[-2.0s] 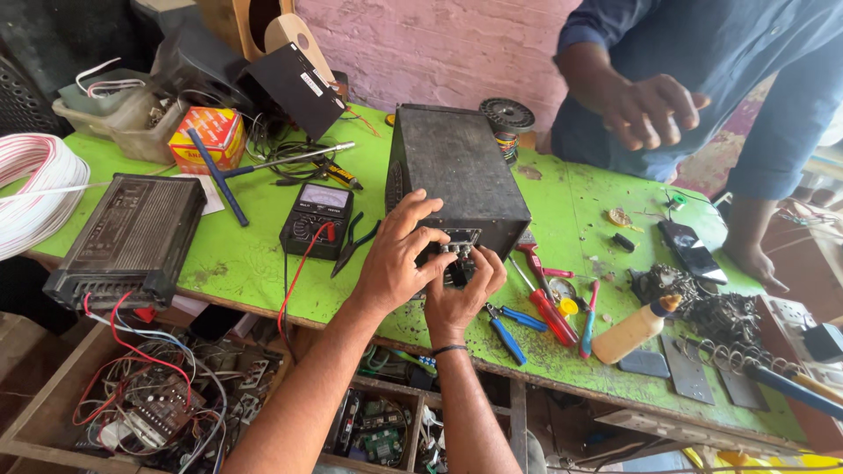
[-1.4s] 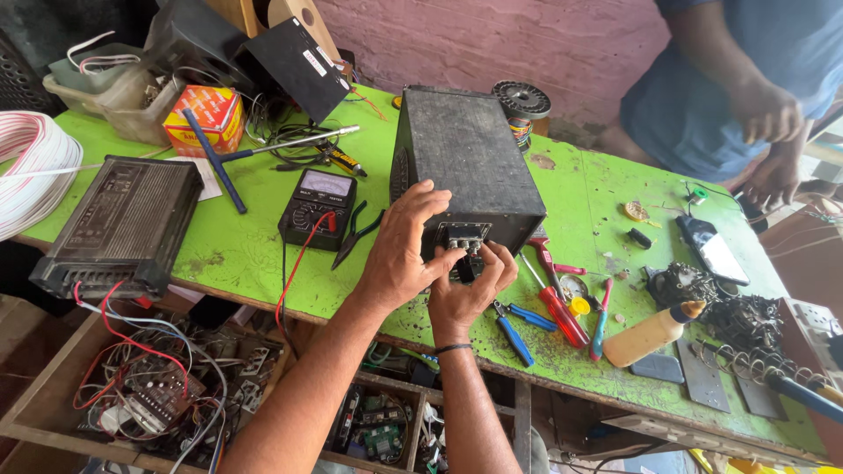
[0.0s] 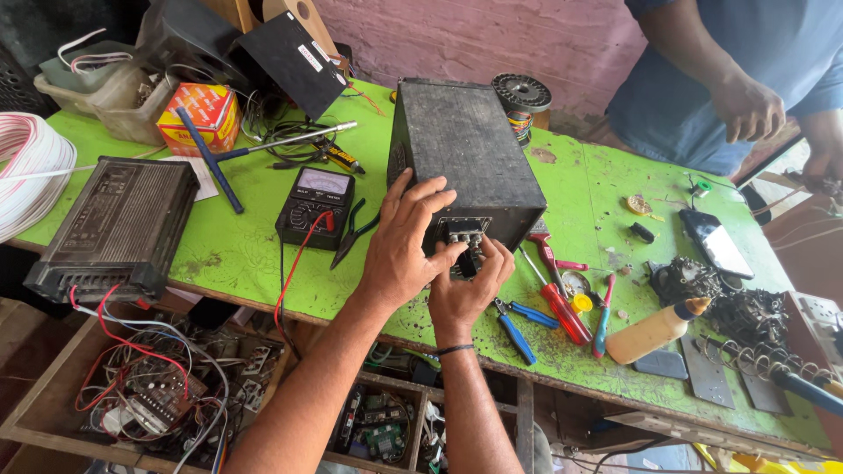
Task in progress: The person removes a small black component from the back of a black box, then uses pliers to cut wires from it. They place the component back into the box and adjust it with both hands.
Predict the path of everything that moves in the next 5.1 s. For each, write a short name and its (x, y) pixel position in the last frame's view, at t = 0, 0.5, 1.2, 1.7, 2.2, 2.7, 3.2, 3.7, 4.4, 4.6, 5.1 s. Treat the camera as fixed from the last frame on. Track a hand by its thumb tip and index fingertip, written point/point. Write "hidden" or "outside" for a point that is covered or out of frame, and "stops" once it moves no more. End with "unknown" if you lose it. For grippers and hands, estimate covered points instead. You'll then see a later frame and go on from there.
right hand: (441, 244)/(479, 238) (473, 263)/(513, 245) (481, 239)/(529, 215) (482, 241)/(531, 215) (484, 239)/(531, 215) (489, 245)/(529, 217) (471, 248)/(529, 222) (473, 248)/(530, 222) (472, 248)/(528, 222) (472, 248)/(525, 222) (476, 241)/(519, 219)

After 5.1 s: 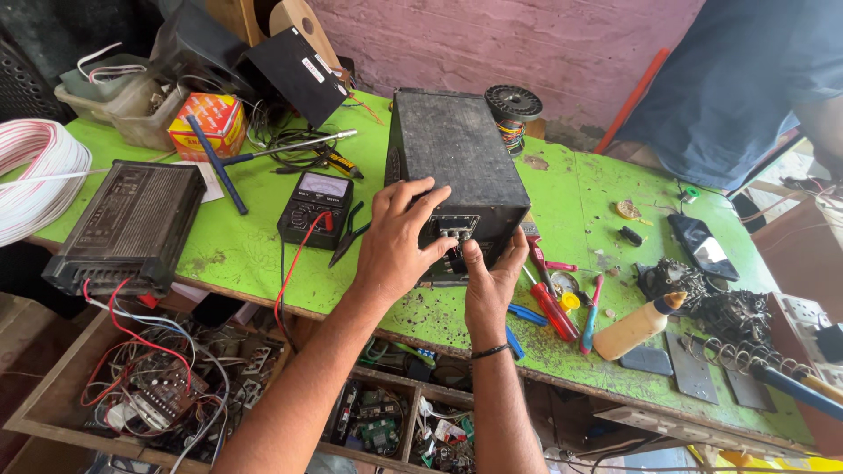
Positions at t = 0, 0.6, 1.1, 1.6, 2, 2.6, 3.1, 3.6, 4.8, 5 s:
black speaker box: (456, 166) (454, 166) (456, 167) (454, 167) (454, 171) (453, 169) (444, 168) (445, 164) (442, 153) (443, 154)
small black socket block: (456, 230) (453, 231) (454, 229) (455, 227) (458, 226) (457, 225) (493, 206) (496, 210) (497, 203) (498, 201)
left hand: (452, 247)/(445, 191) (450, 247)/(441, 190) (452, 245)/(441, 190) (451, 242)/(440, 188) (448, 245)/(438, 190) (461, 240)/(449, 188) (498, 227)/(484, 183) (473, 230)/(473, 179) (459, 220)/(474, 180) (468, 224)/(475, 179)
right hand: (468, 242)/(510, 222) (466, 243)/(510, 222) (467, 243)/(511, 221) (479, 272)/(512, 244) (463, 277)/(497, 254) (486, 266)/(512, 240) (500, 239)/(536, 223) (482, 226)/(513, 215) (484, 220)/(516, 211) (485, 217)/(516, 208)

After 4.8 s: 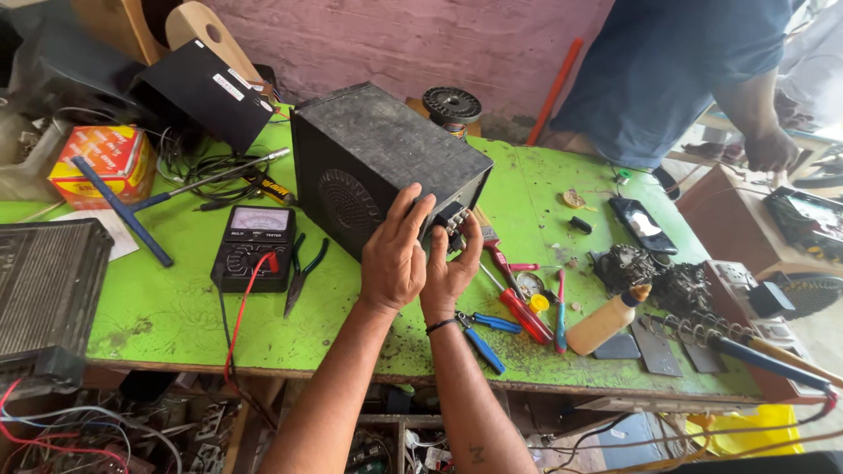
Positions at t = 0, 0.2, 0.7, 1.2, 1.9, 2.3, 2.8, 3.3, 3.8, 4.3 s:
small black socket block: (453, 217) (453, 215) (453, 214) (454, 213) (419, 299) stops
small black connector with red wires: (416, 283) (416, 283) (416, 283) (416, 283) (416, 283) (461, 221) (454, 213) (453, 212) (454, 212) (443, 222)
right hand: (438, 229)/(468, 216) (438, 226)/(467, 213) (436, 227)/(466, 212) (434, 228)/(462, 212) (437, 266)/(469, 248) (469, 230)/(469, 228) (444, 224)/(464, 197) (442, 224)/(463, 211) (451, 228)/(465, 211) (443, 238)/(456, 222)

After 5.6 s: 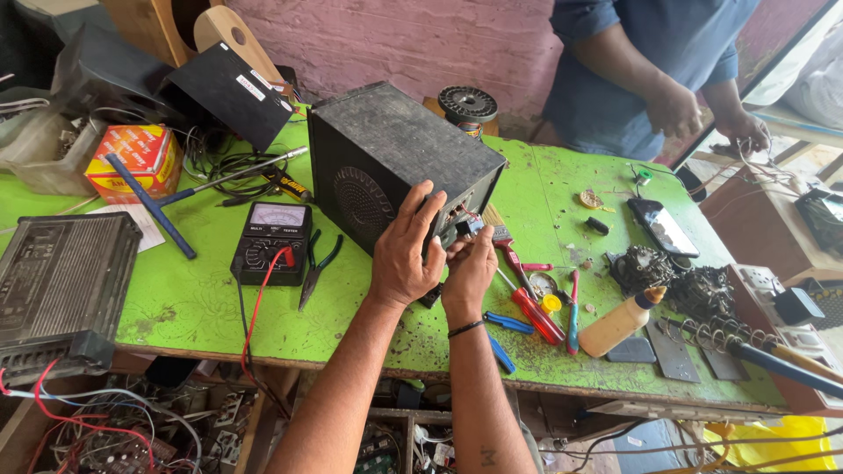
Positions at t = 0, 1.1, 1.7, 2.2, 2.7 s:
small black socket block: (431, 295) (431, 294) (412, 303) (404, 306) (403, 306)
left hand: (431, 238)/(438, 191) (404, 283)/(404, 275) (409, 292)/(413, 269) (414, 301)/(420, 278) (424, 299)/(426, 274)
right hand: (490, 230)/(469, 245) (427, 302)/(445, 274) (422, 313)/(430, 283) (442, 312)/(438, 292) (432, 311)/(441, 290)

